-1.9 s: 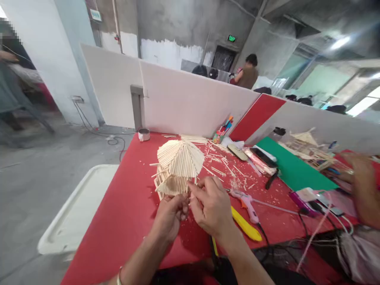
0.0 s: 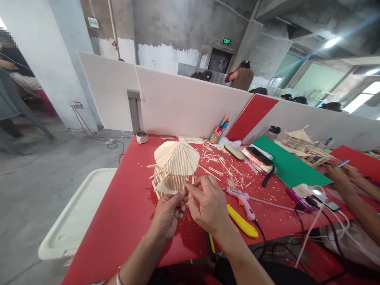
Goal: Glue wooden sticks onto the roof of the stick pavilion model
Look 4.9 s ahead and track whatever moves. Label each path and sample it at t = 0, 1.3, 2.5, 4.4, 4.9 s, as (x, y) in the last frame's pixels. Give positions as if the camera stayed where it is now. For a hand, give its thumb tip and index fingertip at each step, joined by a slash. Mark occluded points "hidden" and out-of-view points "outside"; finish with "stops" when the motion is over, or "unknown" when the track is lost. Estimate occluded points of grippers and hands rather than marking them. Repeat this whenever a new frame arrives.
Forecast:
pink hot glue gun: (243, 199) (253, 190) (214, 181) hidden hidden
thin wooden stick: (184, 188) (190, 187) (180, 196) (363, 277) (347, 270)
left hand: (187, 191)/(185, 198) (186, 191)/(184, 194) (182, 201)/(186, 206) (326, 274)/(336, 277) (302, 271)/(332, 284)
right hand: (192, 195)/(184, 179) (247, 202)/(247, 201) (215, 190)/(220, 184) unknown

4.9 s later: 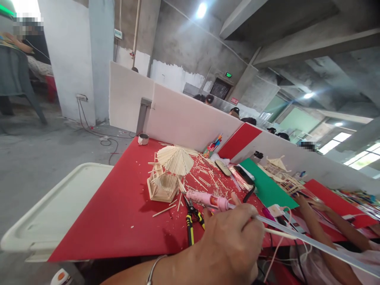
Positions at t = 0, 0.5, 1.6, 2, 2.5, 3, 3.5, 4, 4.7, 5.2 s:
thin wooden stick: (278, 234) (191, 210) (176, 193) (178, 189) stops
left hand: (254, 236)/(271, 245) (190, 213)/(193, 221) (176, 196)/(177, 206) (178, 191)/(177, 206) (178, 189)/(177, 202) (177, 186)/(175, 199) (177, 185)/(175, 196) (176, 185)/(177, 194) (172, 188)/(175, 200) (176, 190)/(175, 200)

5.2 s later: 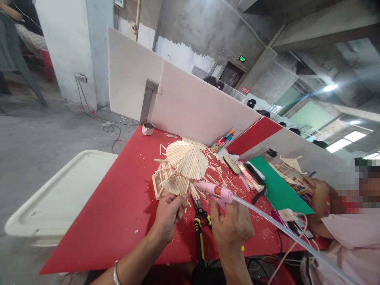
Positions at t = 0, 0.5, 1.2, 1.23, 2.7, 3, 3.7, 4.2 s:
right hand: (223, 199)/(224, 197) (222, 197)/(224, 194) (220, 198)/(223, 196) (221, 198)/(223, 195) (216, 198)/(223, 194) stops

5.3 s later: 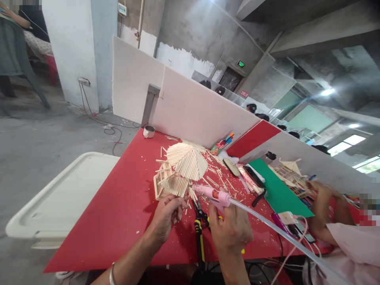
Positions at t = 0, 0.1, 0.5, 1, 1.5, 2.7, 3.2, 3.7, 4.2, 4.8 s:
left hand: (184, 197)/(185, 206) (185, 196)/(185, 206) (187, 194)/(181, 204) (181, 192)/(182, 202) (183, 196)/(180, 203) (183, 194)/(179, 202) (178, 192)/(178, 200) stops
right hand: (216, 199)/(223, 197) (216, 199)/(222, 196) (216, 198)/(222, 197) (215, 199)/(221, 197) (215, 199)/(221, 196) (215, 199)/(221, 197) (215, 200)/(221, 199) (215, 199)/(221, 191) (218, 200)/(222, 189) (218, 201)/(222, 189)

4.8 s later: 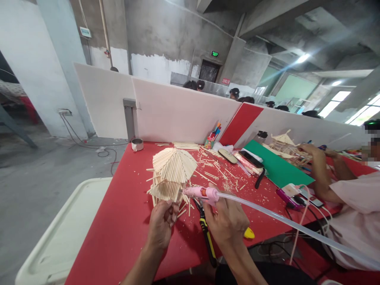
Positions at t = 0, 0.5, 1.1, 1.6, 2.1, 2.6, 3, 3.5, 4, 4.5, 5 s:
right hand: (212, 198)/(212, 185) (212, 198)/(214, 185) (212, 198)/(214, 184) (212, 198)/(213, 185) (210, 196)/(213, 196) (208, 197)/(210, 197) (209, 198)/(210, 204) stops

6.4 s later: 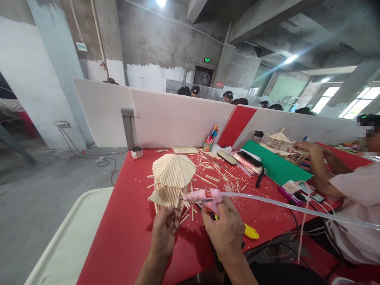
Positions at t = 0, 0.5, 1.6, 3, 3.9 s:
right hand: (209, 203)/(211, 206) (209, 203)/(212, 204) (209, 203)/(213, 201) (209, 202)/(213, 200) (209, 202)/(213, 197)

